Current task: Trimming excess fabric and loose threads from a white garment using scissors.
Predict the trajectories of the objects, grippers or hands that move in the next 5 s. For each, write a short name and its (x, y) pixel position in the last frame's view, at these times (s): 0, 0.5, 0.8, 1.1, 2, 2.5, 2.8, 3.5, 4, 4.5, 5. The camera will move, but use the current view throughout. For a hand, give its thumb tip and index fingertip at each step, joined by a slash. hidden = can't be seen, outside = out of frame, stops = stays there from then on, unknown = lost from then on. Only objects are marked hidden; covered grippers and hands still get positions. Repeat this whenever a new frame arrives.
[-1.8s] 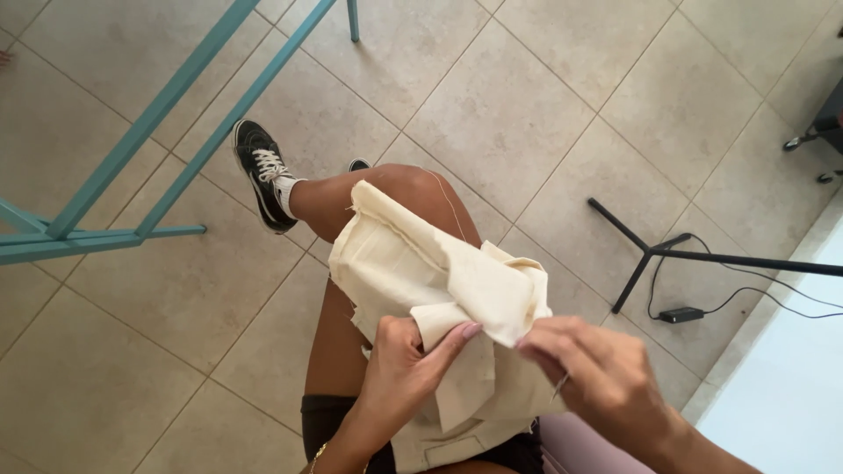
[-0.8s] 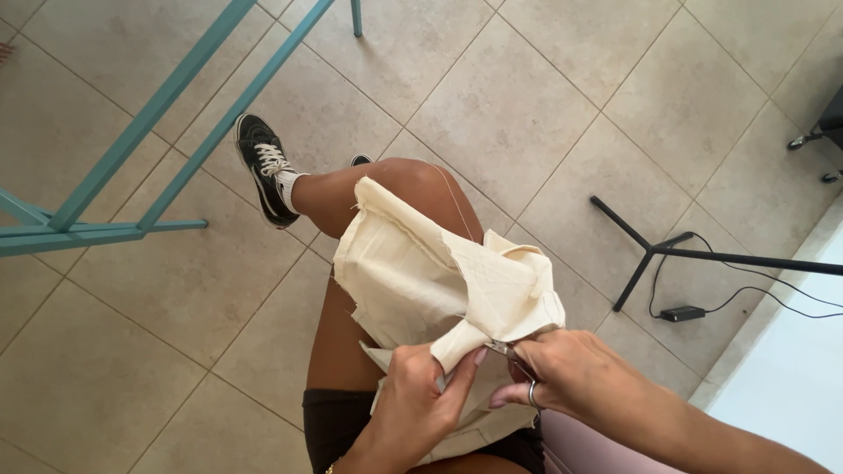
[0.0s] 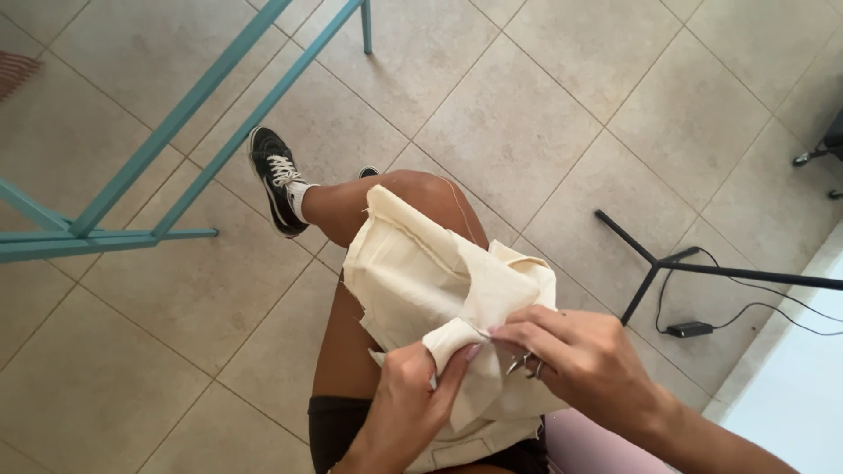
cream-white fabric garment: (448, 300) (445, 300) (449, 302) (448, 302) (451, 303) (451, 304) (448, 308) (447, 308) (437, 307) (430, 325) (434, 319)
small metal scissors: (524, 363) (530, 386) (539, 435) (508, 373) (512, 366) (508, 361) (543, 367) (517, 383) (503, 346) (510, 370) (496, 322)
long cream fabric strip: (449, 341) (438, 343) (448, 350) (453, 358) (461, 365) (461, 366) (451, 361) (444, 359) hidden hidden hidden
left hand: (472, 352)/(464, 353) (478, 347)/(465, 362) (475, 350)/(484, 334) (476, 359)/(484, 342) (472, 365)/(486, 353) (477, 364)/(487, 353) (475, 365)/(480, 351) (476, 367)/(469, 362) (467, 366)/(456, 372) (466, 364)/(469, 359) (469, 362)/(473, 362)
right hand: (522, 332)/(496, 336) (510, 353)/(510, 345) outside/(520, 424) (487, 424)/(512, 384) (495, 415)/(512, 371) (489, 395)/(512, 365) (522, 357)/(511, 343) (489, 346)/(481, 336) (466, 348)/(453, 336) (480, 343)/(476, 358) (460, 336)/(461, 322)

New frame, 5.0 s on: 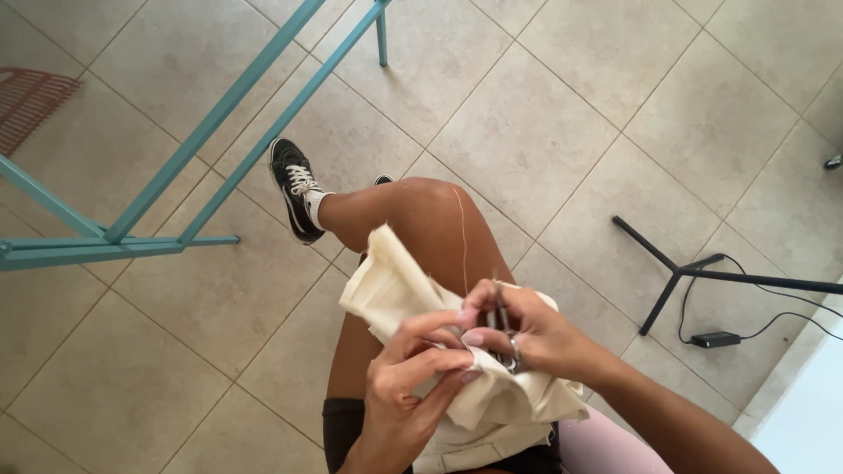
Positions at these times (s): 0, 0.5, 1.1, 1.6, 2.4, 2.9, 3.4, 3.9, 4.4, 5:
cream-white fabric garment: (441, 323) (460, 328) (462, 327) (465, 338) (404, 291) (432, 344) (460, 396) (496, 464) outside outside
small metal scissors: (503, 327) (508, 385) (510, 387) (510, 396) (534, 317) (628, 360) (760, 423) outside (823, 426) (737, 334)
long cream fabric strip: hidden hidden hidden hidden (457, 340) outside outside stops
left hand: (474, 365)/(478, 365) (475, 364)/(475, 364) (473, 366)/(477, 362) (482, 382)/(474, 383) (445, 373)/(446, 366) unknown
right hand: (467, 340)/(469, 327) (500, 432)/(539, 397) (502, 433)/(539, 397) (499, 433)/(533, 396) (499, 316)/(502, 303) unknown

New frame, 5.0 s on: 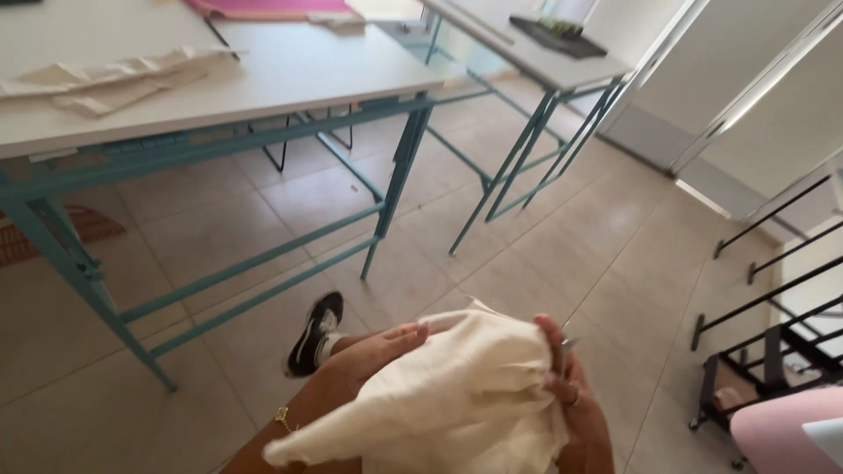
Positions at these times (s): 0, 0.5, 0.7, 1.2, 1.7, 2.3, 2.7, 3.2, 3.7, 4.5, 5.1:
cream-white fabric garment: (454, 392) (496, 350) (457, 356) (471, 323) (478, 367) (464, 374) (465, 373) (456, 402) (450, 421) (444, 379) (447, 383)
small metal scissors: (565, 353) (577, 279) (529, 336) (527, 346) (555, 336) (512, 373) (512, 410) (511, 463) (462, 396) (477, 373) (465, 368)
left hand: (383, 371)/(430, 362) (427, 436)/(453, 426) (426, 342)/(454, 326) (451, 322)/(422, 286) (446, 334)/(430, 366) (469, 394)/(448, 395) (417, 399)/(413, 425) (441, 427)/(447, 422) (427, 423)/(405, 432) (441, 422)/(403, 426) (442, 418)/(448, 430)
right hand: (540, 381)/(540, 320) (558, 307)/(568, 303) (499, 390)/(521, 320) (500, 331)/(508, 327) (512, 331)/(516, 343) (477, 367)/(479, 363) (466, 421)/(470, 422) (498, 463)/(490, 437) (433, 396)/(442, 401) (448, 375)/(459, 390) (431, 362)/(444, 371)

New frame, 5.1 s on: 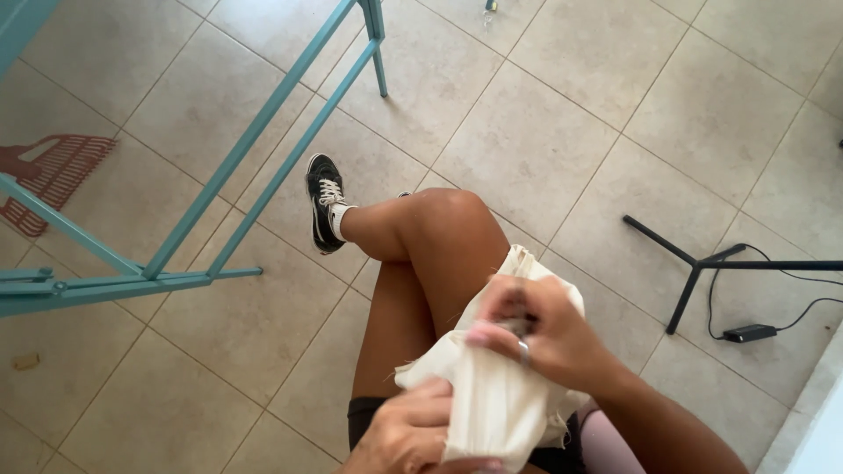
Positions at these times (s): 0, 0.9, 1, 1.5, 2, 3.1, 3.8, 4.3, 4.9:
cream-white fabric garment: (494, 375) (494, 340) stops
small metal scissors: (520, 329) (533, 432) (531, 439) (518, 436) (519, 434) (509, 420) stops
left hand: (491, 468)/(504, 464) (471, 403)/(432, 411) (470, 400)/(432, 409) (469, 397)/(441, 404) (476, 398)/(442, 409) (487, 404)/(447, 414) (488, 407)/(486, 411) (488, 404)/(464, 428) (493, 411)/(470, 431)
right hand: (465, 335)/(489, 336) (530, 453)/(519, 421) (519, 454)/(536, 435) (523, 459)/(527, 429) (514, 461)/(520, 421) (510, 434)/(541, 421) (502, 440)/(535, 422) (502, 435)/(540, 426) (495, 435)/(524, 420)

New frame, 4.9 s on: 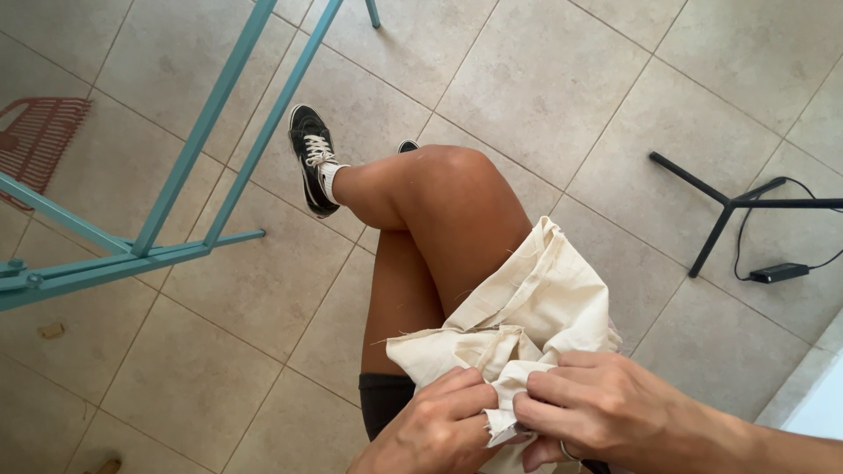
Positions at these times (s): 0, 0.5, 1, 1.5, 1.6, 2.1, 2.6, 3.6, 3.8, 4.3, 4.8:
cream-white fabric garment: (514, 332) (513, 332) (516, 331) (517, 335) (518, 336) (520, 340) (521, 342) (522, 341) (524, 341) stops
small metal scissors: (523, 429) (526, 433) (527, 442) (537, 440) (534, 439) (533, 436) (535, 436) (539, 427) (543, 425) (641, 389) (500, 403)
left hand: (509, 413)/(483, 436) (500, 411)/(473, 440) (505, 421)/(460, 446) (511, 438)/(497, 428) (509, 436)/(495, 426) (503, 426)/(498, 429) (504, 423)/(498, 433) (503, 417)/(503, 426) (503, 419)/(511, 422) (496, 406)/(485, 422) (478, 448)/(469, 436)
right hand: (513, 447)/(545, 423) (521, 428)/(556, 429) (544, 433)/(567, 434) (524, 446)/(537, 430) (526, 454)/(552, 431) (521, 460)/(562, 433) (522, 457)/(568, 435) (524, 461)/(568, 431) outside/(546, 419) (580, 395)/(570, 379) outside/(475, 420)

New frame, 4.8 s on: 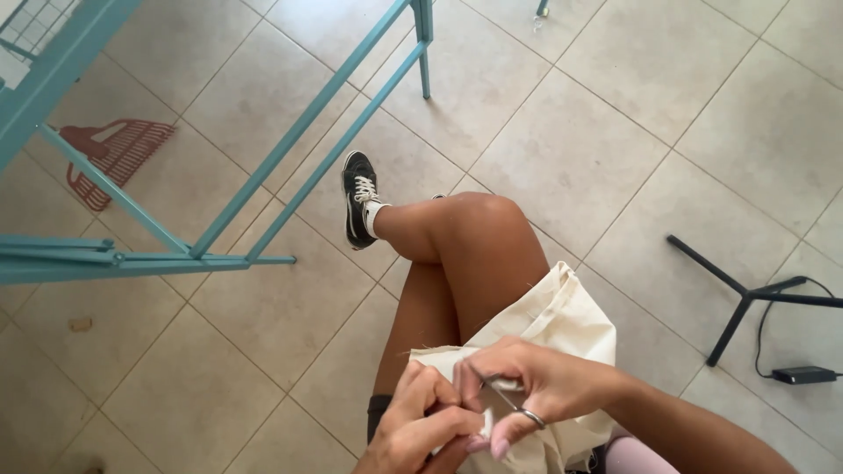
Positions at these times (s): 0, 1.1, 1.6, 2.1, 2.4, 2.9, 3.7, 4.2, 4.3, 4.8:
cream-white fabric garment: (533, 355) (534, 384) (437, 243) (461, 282) (472, 305) (492, 302) (500, 302) (502, 305) (504, 306) (497, 339)
small metal scissors: (508, 399) (674, 374) (617, 372) (581, 370) (639, 358) (780, 327) (588, 398) (649, 416) (628, 383) (732, 394)
left hand: (485, 438)/(477, 433) (497, 392)/(475, 345) (496, 354)/(498, 373) (519, 353)/(504, 353) (533, 409)/(559, 410) (556, 349)/(565, 347) (532, 373)/(563, 360) (534, 372)/(567, 366) (536, 373)/(568, 367) (488, 438)/(516, 387)
right hand: (494, 457)/(484, 416) (576, 329)/(617, 335) (665, 420)/(669, 394) (540, 346)/(547, 350) (618, 403)/(603, 394) (678, 394)/(751, 294) (556, 442)/(581, 380) (588, 418)/(609, 373) (598, 390)/(600, 360) (670, 379)/(668, 371)

